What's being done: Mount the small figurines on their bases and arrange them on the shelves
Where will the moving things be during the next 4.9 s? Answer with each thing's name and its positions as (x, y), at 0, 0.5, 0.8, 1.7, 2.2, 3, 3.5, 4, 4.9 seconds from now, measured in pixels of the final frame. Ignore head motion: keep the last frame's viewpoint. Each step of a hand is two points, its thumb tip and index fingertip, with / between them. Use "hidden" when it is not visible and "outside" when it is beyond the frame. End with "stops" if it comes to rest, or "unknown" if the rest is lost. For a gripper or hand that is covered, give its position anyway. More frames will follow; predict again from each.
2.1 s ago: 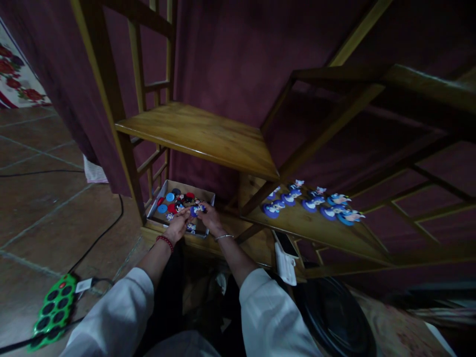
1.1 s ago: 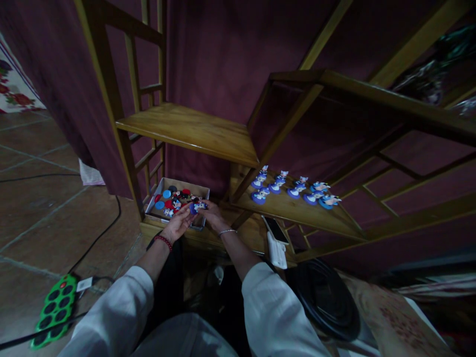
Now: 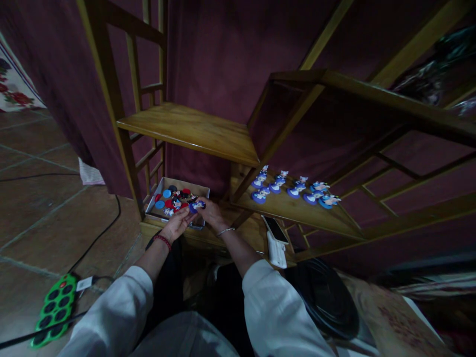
left hand: (190, 209)/(191, 208) (190, 210)/(191, 208) (191, 210)/(191, 209) (196, 218)/(195, 214) (196, 217)/(197, 210) stops

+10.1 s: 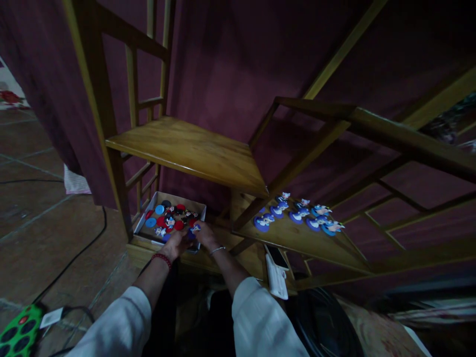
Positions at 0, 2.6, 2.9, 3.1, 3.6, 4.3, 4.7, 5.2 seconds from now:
small purple and white duck figurine: (196, 228) (189, 228) (188, 228) stops
left hand: (189, 231)/(190, 229) (184, 231)/(184, 228) (186, 242)/(187, 235) (188, 249)/(189, 242) (194, 246)/(191, 243) (192, 250)/(189, 244) stops

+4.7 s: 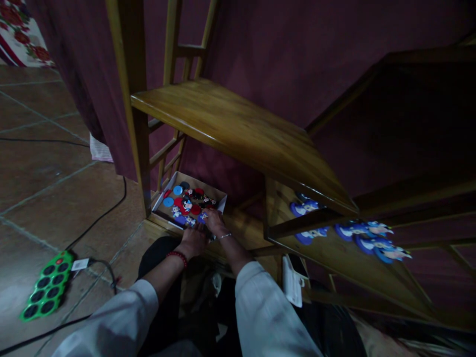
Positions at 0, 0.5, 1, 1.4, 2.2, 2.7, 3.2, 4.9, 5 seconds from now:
small purple and white duck figurine: (203, 216) (203, 217) hidden hidden hidden hidden hidden (211, 211) (213, 211)
left hand: (210, 240)/(205, 233) (210, 240)/(206, 234) (210, 240)/(206, 234) (210, 240)/(207, 234) (211, 238)/(209, 232) (211, 238)/(209, 233) (210, 239)/(208, 234) (202, 227)/(205, 229) (199, 221)/(202, 222)

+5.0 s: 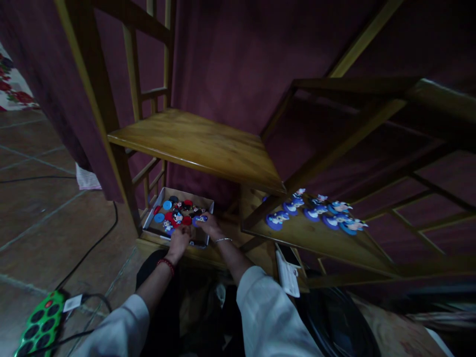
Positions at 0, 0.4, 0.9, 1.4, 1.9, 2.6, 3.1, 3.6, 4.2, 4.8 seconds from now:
small purple and white duck figurine: (201, 218) (201, 224) (204, 228) (201, 228) (202, 228) (200, 228) (199, 229) (198, 229) (199, 232) (202, 231)
round purple base: hidden (192, 228) (196, 233) (193, 231) (194, 232) (197, 234) stops
left hand: (189, 229)/(192, 230) (189, 227)/(193, 227) (195, 235)/(195, 234) (192, 237)/(192, 230) (190, 235)/(192, 230) (194, 233)/(195, 231) stops
right hand: (196, 223)/(198, 218) (194, 230)/(197, 223) (199, 233)/(200, 228) (198, 233)/(199, 226) (199, 232)/(199, 224) (201, 231)/(197, 226) (202, 232)/(198, 230) (200, 233)/(197, 229) (201, 235)/(197, 231) (203, 234)/(199, 227)

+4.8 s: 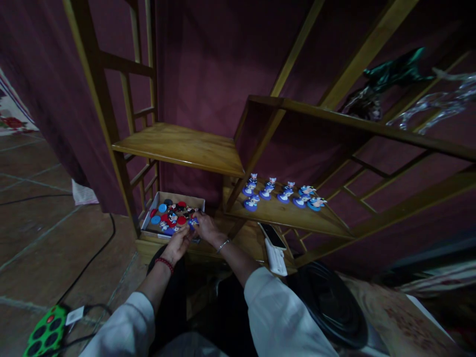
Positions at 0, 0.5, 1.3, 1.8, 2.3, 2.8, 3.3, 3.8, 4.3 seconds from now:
small purple and white duck figurine: (194, 222) (194, 221) (195, 224) (196, 220) (195, 221) (193, 222) (195, 226) (205, 233) (231, 241)
round purple base: (191, 228) (192, 228) (194, 229) (195, 226) (194, 227) (193, 228) (195, 231) (203, 239) (230, 249)
left hand: (190, 226)/(189, 227) (191, 228)/(190, 226) (192, 230)/(193, 224) (194, 228)/(193, 223) (193, 228)/(191, 224) (192, 227)/(191, 226) (193, 232)/(192, 228) (201, 239)/(203, 230) (226, 247)/(228, 240)
right hand: (195, 225)/(191, 219) (195, 226)/(192, 220) (196, 226)/(193, 221) (197, 224)/(194, 219) (196, 224)/(194, 222) (193, 227)/(192, 223) (195, 229)/(193, 226) (206, 238)/(203, 227) (233, 247)/(230, 232)

